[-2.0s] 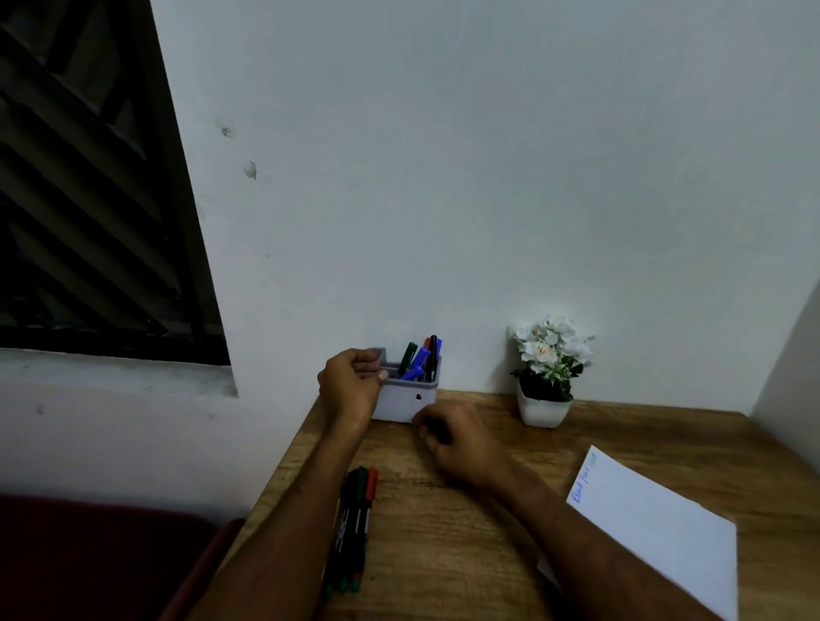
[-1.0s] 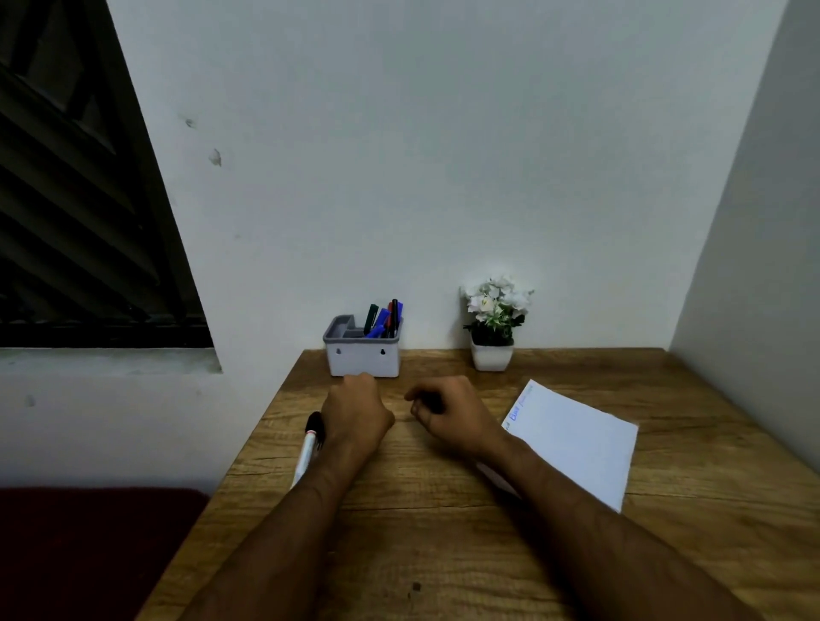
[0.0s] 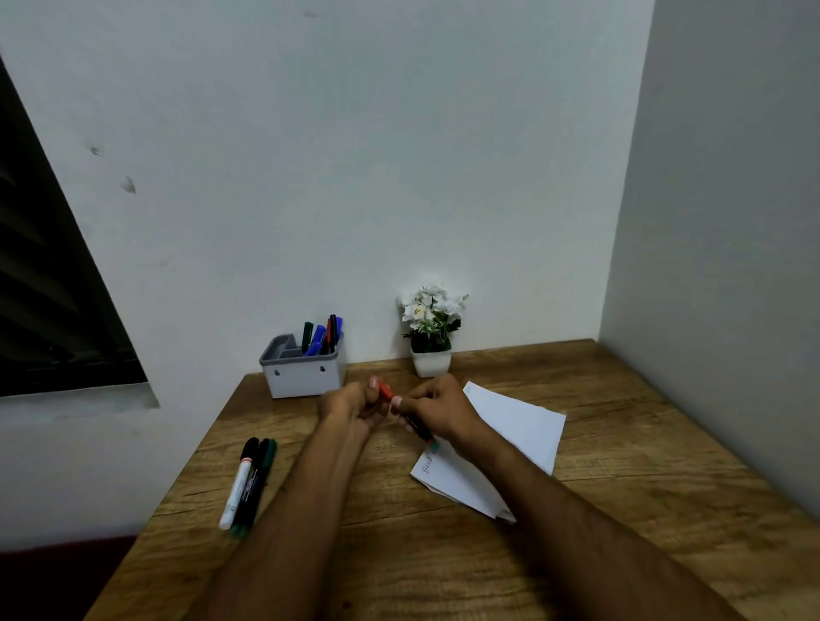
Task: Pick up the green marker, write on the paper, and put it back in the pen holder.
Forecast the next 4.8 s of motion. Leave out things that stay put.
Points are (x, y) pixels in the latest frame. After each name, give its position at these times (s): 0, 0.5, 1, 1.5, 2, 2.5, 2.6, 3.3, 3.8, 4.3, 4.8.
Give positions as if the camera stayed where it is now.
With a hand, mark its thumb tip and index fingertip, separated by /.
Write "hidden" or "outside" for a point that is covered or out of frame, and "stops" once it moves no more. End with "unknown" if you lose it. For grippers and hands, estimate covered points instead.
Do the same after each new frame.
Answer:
red marker with black barrel: (410, 415) (426, 408) (438, 408) (455, 394) (484, 391) (482, 406) (479, 415) (473, 429) stops
red marker cap: (386, 391) (401, 385) (391, 406) (404, 420) stops
left hand: (383, 387)/(382, 386) (395, 382)/(395, 385) (394, 388)/(383, 396) (403, 404)/(395, 403) (437, 457)/(449, 436) stops
right hand: (397, 400)/(401, 418) (415, 393)/(415, 410) (422, 391)/(422, 400) (453, 394)/(437, 385) (463, 397)/(460, 402) (460, 416)/(449, 413) (453, 433)/(446, 427) (448, 451)/(444, 460) (446, 451)/(440, 457) (452, 446)/(447, 456) (450, 446)/(443, 451)

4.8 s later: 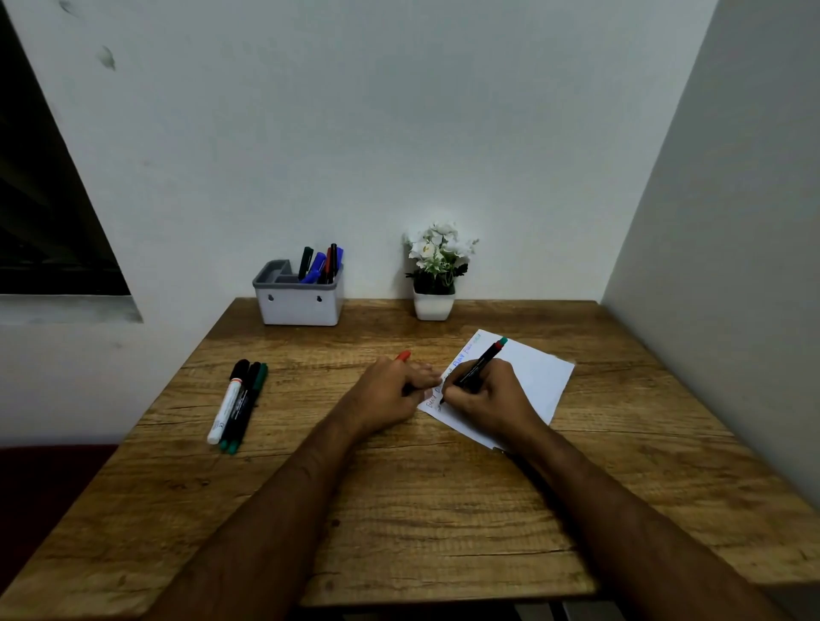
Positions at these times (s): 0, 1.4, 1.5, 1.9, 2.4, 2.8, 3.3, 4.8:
red marker with black barrel: (474, 370) (479, 369) (484, 366) (491, 356) (489, 349) (477, 335) (466, 341) (266, 237)
red marker cap: (404, 356) (404, 356) (404, 356) (406, 347) (408, 336) (410, 328) (431, 335) (253, 193)
left hand: (427, 393)/(442, 375) (428, 391)/(443, 372) (428, 384)/(441, 368) (412, 345)/(417, 341) (402, 352)/(408, 351) (405, 330)/(407, 320) (424, 341)/(427, 332) (260, 203)/(253, 189)
right hand: (448, 387)/(440, 392) (453, 386)/(443, 390) (458, 381)/(447, 387) (459, 364)/(454, 361) (462, 349)/(457, 348) (456, 332)/(451, 327) (443, 338)/(450, 332) (325, 320)/(312, 298)

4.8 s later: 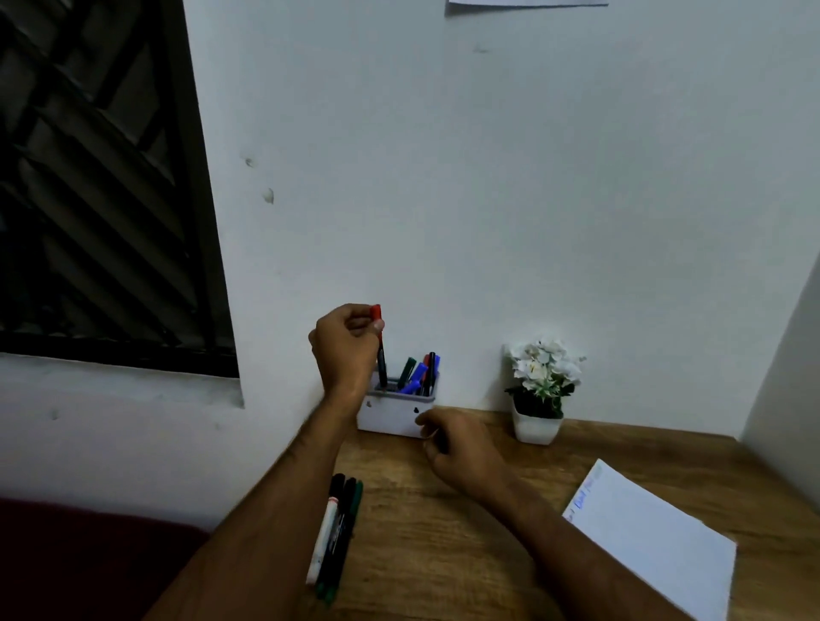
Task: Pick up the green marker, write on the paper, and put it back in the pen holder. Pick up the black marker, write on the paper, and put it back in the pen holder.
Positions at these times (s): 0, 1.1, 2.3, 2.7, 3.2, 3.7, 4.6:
red marker with black barrel: (381, 353) (397, 383) stops
red marker cap: (377, 314) (401, 370) stops
green marker with black barrel: (343, 540) (343, 540) hidden (440, 523) (496, 493) (558, 509) (627, 481)
green marker cap: (355, 497) (355, 497) hidden (431, 475) (473, 463) (440, 454) (470, 502)
left hand: (381, 323)/(377, 310) (381, 404)/(377, 395) (373, 475)/(376, 471) (425, 448)/(432, 447) (462, 450)/(464, 441) (434, 436)/(425, 434) (552, 528)/(561, 486)
right hand: (427, 440)/(414, 414) (418, 449)/(405, 428) (458, 496)/(443, 472) (457, 480)/(454, 480) (485, 474)/(483, 493) (540, 478)/(536, 496) (601, 493)/(596, 500)

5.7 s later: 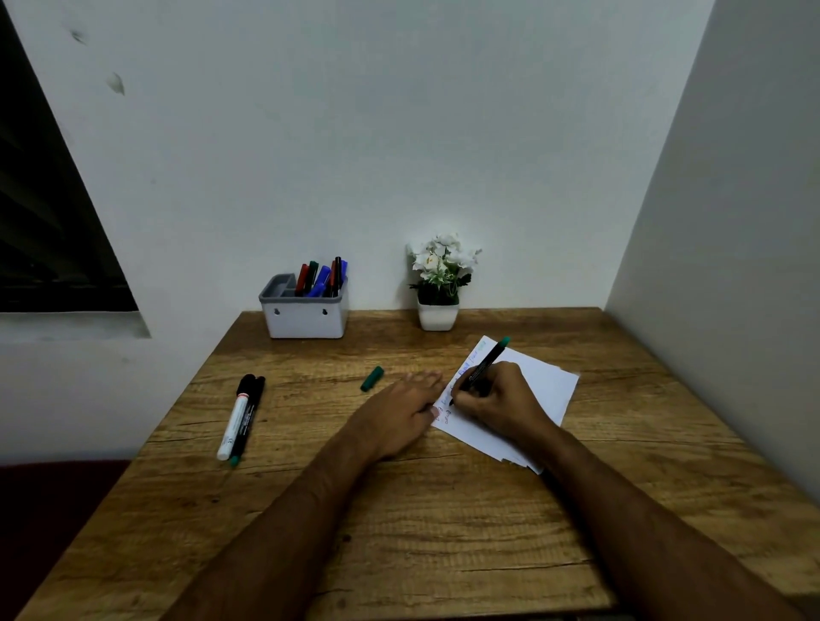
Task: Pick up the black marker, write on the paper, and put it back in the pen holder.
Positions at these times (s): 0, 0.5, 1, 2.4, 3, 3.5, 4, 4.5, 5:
green marker with black barrel: (480, 370) (483, 370) (484, 368) (494, 360) (486, 345) (480, 353) (466, 341) (455, 344) (441, 344)
green marker cap: (372, 379) (372, 379) (372, 379) (372, 379) (378, 364) (384, 351) (397, 330) (415, 339) (408, 338)
left hand: (436, 404)/(446, 371) (436, 403)/(445, 370) (436, 403)/(446, 370) (438, 397)/(446, 369) (373, 380)/(376, 375) (383, 361)/(382, 343) (391, 339)/(388, 325) (408, 346)/(412, 337) (404, 343)/(406, 335)
right hand: (458, 394)/(462, 405) (459, 393)/(459, 401) (461, 390)/(459, 395) (468, 376)/(463, 383) (455, 357)/(452, 355) (457, 349)/(446, 352) (440, 335)/(433, 329) (434, 339)/(439, 335) (429, 340)/(422, 338)

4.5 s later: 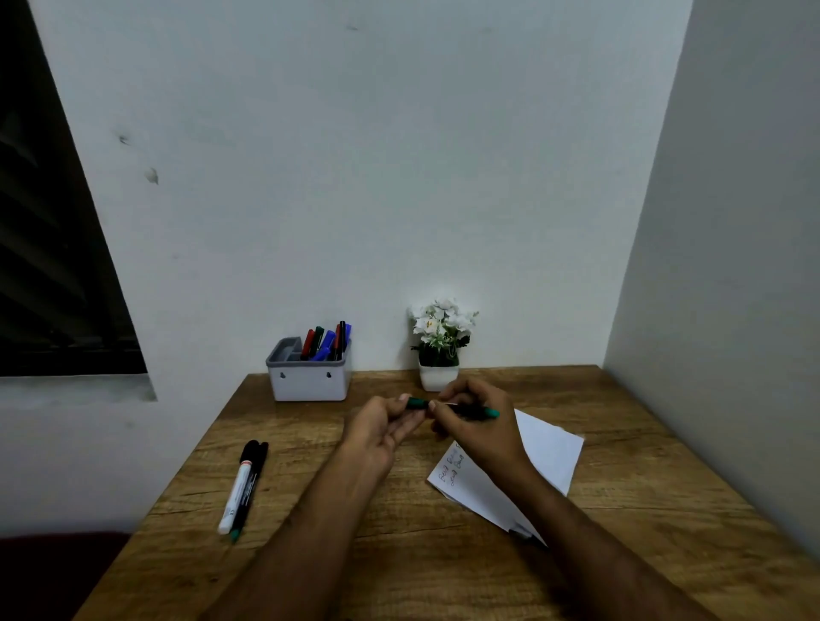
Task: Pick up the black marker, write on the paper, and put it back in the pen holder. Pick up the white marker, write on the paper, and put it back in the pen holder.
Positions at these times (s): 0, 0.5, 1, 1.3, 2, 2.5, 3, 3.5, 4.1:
green marker with black barrel: (455, 408) (441, 408) (375, 399) (320, 379) (279, 330) (292, 331) (303, 354) stops
green marker cap: (416, 403) (409, 402) (337, 380) (296, 343) (266, 301) (294, 307) (307, 345) stops
left hand: (410, 410)/(413, 401) (405, 407)/(407, 400) (347, 385)/(345, 376) (306, 349)/(299, 340) (275, 307)/(265, 300) (290, 324)/(287, 315) (294, 337)/(292, 332) (267, 395)/(266, 389) (274, 447)/(276, 439)
right hand: (434, 404)/(440, 400) (430, 405)/(422, 403) (380, 420)/(374, 397) (346, 421)/(338, 407) (314, 399)/(306, 388) (312, 404)/(303, 395) (314, 405)/(304, 396) (310, 427)/(299, 421) (326, 453)/(314, 443)

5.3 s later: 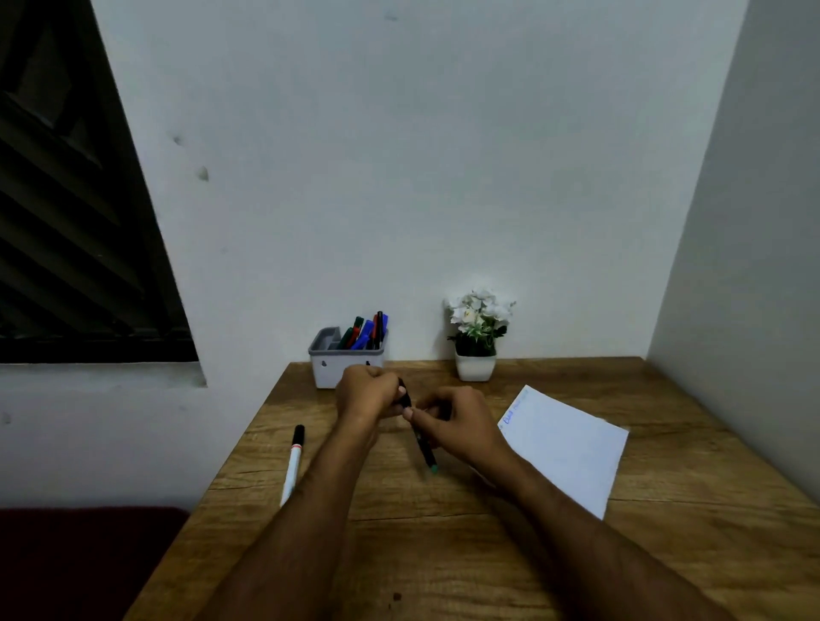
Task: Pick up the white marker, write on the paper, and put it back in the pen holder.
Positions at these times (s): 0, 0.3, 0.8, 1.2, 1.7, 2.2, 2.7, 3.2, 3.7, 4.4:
black marker with green end: (418, 429) (462, 414) (518, 426) (536, 401) (552, 406) (540, 417) (532, 415) (533, 414) (538, 412) (539, 410)
black marker cap: (402, 391) (443, 390) (404, 382) (443, 410) (440, 427) stops
left hand: (392, 388)/(400, 381) (438, 383)/(440, 378) (400, 372)/(395, 368) (450, 420)/(445, 417) (487, 440)/(497, 411) (484, 444)/(498, 416) stops
right hand: (405, 410)/(413, 411) (447, 405)/(451, 413) (505, 407)/(506, 426) (535, 392)/(517, 378) (528, 415)/(527, 412) (519, 432)/(507, 431) (507, 435)/(503, 437) (508, 432)/(504, 435) (510, 428)/(508, 431) (514, 425)/(511, 431)

